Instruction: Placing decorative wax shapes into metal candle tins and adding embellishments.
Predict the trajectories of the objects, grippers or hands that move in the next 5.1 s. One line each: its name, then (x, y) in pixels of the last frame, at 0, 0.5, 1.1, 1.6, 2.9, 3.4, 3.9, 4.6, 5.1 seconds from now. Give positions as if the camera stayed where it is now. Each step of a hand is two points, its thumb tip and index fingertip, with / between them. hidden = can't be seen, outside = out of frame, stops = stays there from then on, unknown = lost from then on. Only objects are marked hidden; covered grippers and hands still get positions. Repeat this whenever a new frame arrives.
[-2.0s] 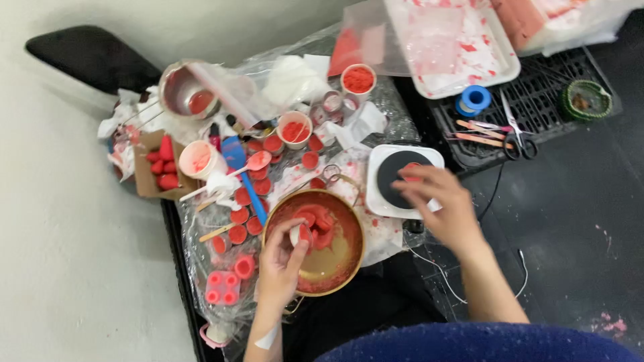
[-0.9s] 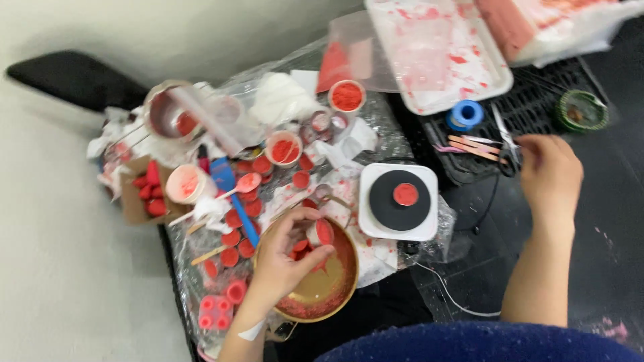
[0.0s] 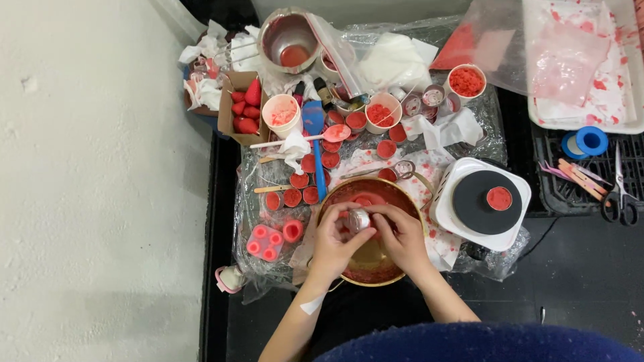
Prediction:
small metal tealight tin with red wax: (357, 219) (356, 219) (349, 214) (350, 219) (348, 223) (347, 228) (352, 228) (355, 233) (349, 227)
thin metal pin: hidden hidden hidden (373, 225) hidden (361, 231) (364, 228) hidden hidden
left hand: (372, 232)/(360, 206) (367, 232)/(364, 206) (348, 224)/(347, 196) (354, 234)/(345, 206) (359, 237)/(348, 205) (356, 234)/(354, 222) (366, 239)/(362, 211) (369, 245)/(362, 213) (350, 230)/(354, 209)
right hand: (378, 216)/(371, 206) (373, 224)/(370, 216) (391, 220)/(379, 202) (380, 234)/(374, 216) (384, 239)/(367, 222) (372, 237)/(367, 227) (373, 237)/(366, 225) (377, 238)/(368, 229) (383, 234)/(377, 222)

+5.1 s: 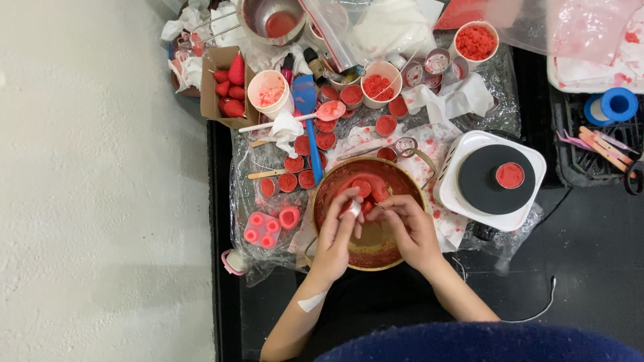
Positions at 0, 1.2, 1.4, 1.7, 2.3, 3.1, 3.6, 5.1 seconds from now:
small metal tealight tin with red wax: (351, 210) (361, 217) (366, 218) (358, 211) (357, 215) (354, 209) (359, 215) (341, 213)
left hand: (352, 213)/(357, 190) (373, 233)/(366, 203) (378, 233)/(368, 202) (369, 224)/(358, 196) (372, 227)/(354, 200) (356, 222)/(356, 193) (363, 229)/(361, 196) (343, 229)/(341, 198)
right hand: (388, 215)/(382, 204) (384, 215)/(379, 208) (390, 215)/(385, 208) (384, 222)/(378, 215) (381, 221)/(376, 215) (393, 222)/(372, 205) (381, 217)/(373, 207) (371, 218)/(369, 206)

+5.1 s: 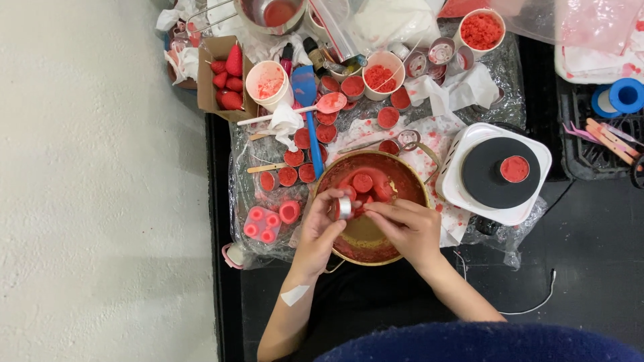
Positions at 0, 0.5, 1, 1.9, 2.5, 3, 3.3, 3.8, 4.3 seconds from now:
small metal tealight tin with red wax: (342, 208) (340, 212) (352, 211) (356, 214) (357, 212) (347, 208) (349, 210) (350, 213) (352, 220)
left hand: (345, 224)/(343, 193) (353, 230)/(344, 197) (355, 224)/(355, 195) (358, 224)/(362, 198) (363, 225)/(360, 196) (353, 226)/(345, 192) (353, 228)/(348, 196) (357, 229)/(350, 194) (363, 235)/(356, 206)
right hand: (373, 213)/(371, 200) (372, 214)/(372, 201) (373, 220)/(368, 209) (375, 218)/(373, 207) (374, 224)/(369, 216) (385, 214)/(377, 194) (372, 220)/(372, 212) (367, 225)/(368, 217) (376, 228)/(372, 223)

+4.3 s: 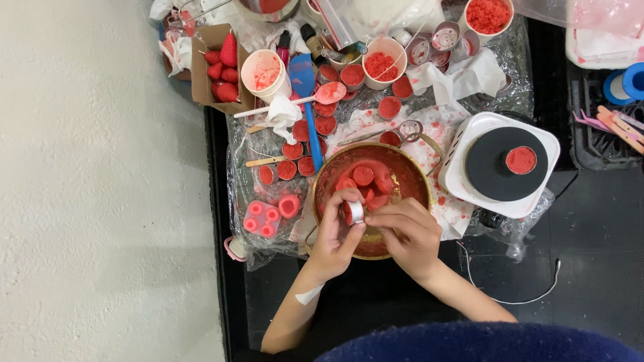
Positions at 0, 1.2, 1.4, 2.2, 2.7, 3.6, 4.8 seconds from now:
small metal tealight tin with red wax: (352, 212) (353, 224) (353, 226) (352, 226) (353, 231) (340, 219) (342, 211)
left hand: (364, 227)/(356, 197) (366, 234)/(359, 211) (368, 232)/(359, 212) (364, 236)/(352, 210) (365, 234)/(350, 222) (361, 212)/(348, 199) (356, 220)/(345, 195)
right hand: (377, 221)/(372, 216) (376, 229)/(373, 224) (374, 228)/(372, 223) (374, 233)/(371, 228) (373, 232)/(371, 228) (378, 215)/(380, 211) (373, 220)/(384, 209)

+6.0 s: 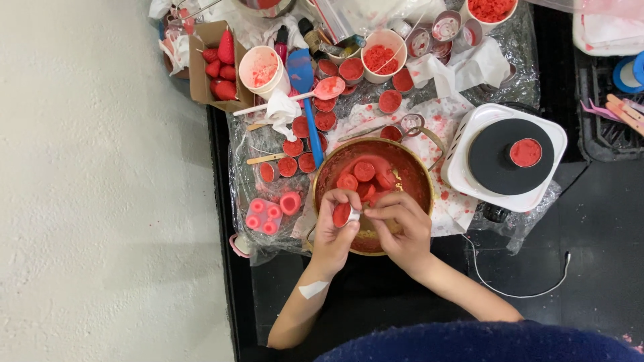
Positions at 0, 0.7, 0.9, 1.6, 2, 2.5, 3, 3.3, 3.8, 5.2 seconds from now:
small metal tealight tin with red wax: (346, 214) (331, 202) (335, 202) (338, 206) (349, 210) (346, 209) (351, 211) (349, 211) (351, 213) (352, 218)
left hand: (357, 224)/(347, 202) (321, 209)/(338, 187) (323, 207)/(335, 178) (313, 202)/(343, 191) (330, 207)/(356, 195) (329, 206)/(352, 192) (336, 210)/(358, 195) (338, 216)/(357, 194) (343, 215)/(360, 198) (340, 207)/(363, 214)
right hand: (370, 216)/(372, 210) (368, 210)/(380, 204) (368, 210)/(375, 200) (371, 215)/(368, 204) (376, 211)/(376, 205) (370, 219)/(367, 215) (373, 213)/(372, 210) (391, 207)/(373, 190) (376, 210)/(374, 202) (375, 211)/(371, 203)

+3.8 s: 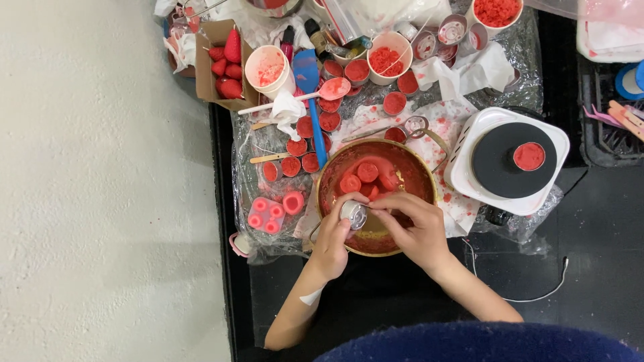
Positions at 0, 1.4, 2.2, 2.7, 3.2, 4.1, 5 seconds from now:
small metal tealight tin with red wax: (353, 214) (354, 220) (350, 218) (352, 206) (369, 197) (353, 194) (358, 201)
thin metal pin: (367, 205) hidden (364, 210) hidden hidden hidden (385, 223)
left hand: (345, 216)/(362, 200) (342, 209)/(365, 216) (346, 211)/(356, 212) (346, 207)/(356, 195) (355, 203)/(359, 181) (363, 210)/(348, 178) (370, 221)/(348, 193)
right hand: (378, 212)/(377, 204) (377, 213)/(374, 204) (375, 217)/(377, 213) (383, 207)/(368, 185) (373, 216)/(373, 183) (385, 202)/(382, 178) (377, 215)/(376, 205)

